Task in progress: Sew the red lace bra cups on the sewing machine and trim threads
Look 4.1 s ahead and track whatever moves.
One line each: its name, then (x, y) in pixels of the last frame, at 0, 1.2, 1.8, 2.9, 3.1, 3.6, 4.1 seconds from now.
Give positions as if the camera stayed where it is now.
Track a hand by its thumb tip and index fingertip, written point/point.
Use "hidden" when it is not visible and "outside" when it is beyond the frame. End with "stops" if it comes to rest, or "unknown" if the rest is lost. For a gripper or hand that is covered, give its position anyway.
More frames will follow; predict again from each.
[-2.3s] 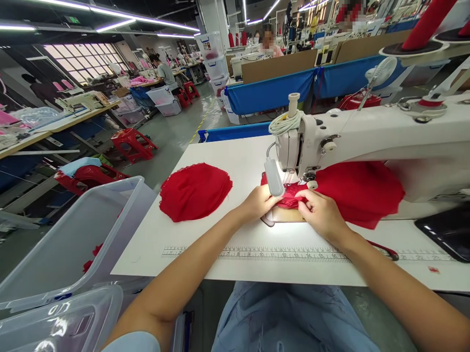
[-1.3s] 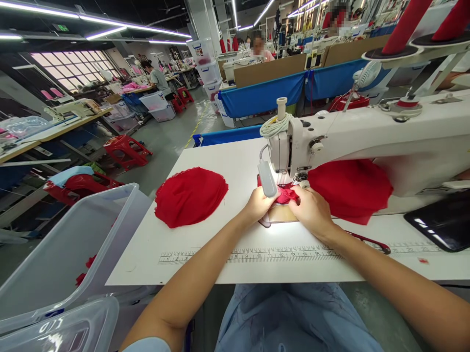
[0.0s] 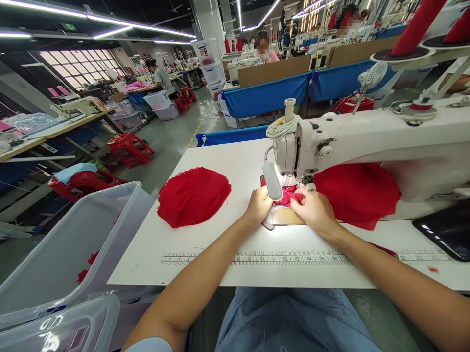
left hand: (280, 191)/(275, 199) (281, 211)/(274, 217) (284, 207)/(280, 209) unknown
right hand: (293, 200)/(295, 203) (294, 204)/(293, 212) (302, 202)/(293, 205) (297, 200)/(293, 205) (299, 200)/(293, 206) (298, 198)/(296, 197) (297, 197)/(295, 197)

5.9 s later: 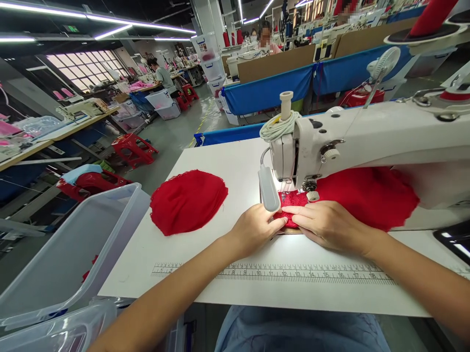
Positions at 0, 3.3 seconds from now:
left hand: (283, 226)/(280, 223) (285, 213)/(285, 219)
right hand: (299, 221)/(293, 222) (298, 213)/(294, 209)

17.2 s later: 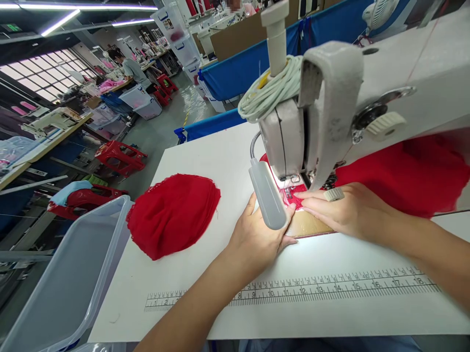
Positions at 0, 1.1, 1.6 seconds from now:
left hand: (301, 241)/(293, 206) (286, 213)/(287, 220) (291, 223)/(291, 219)

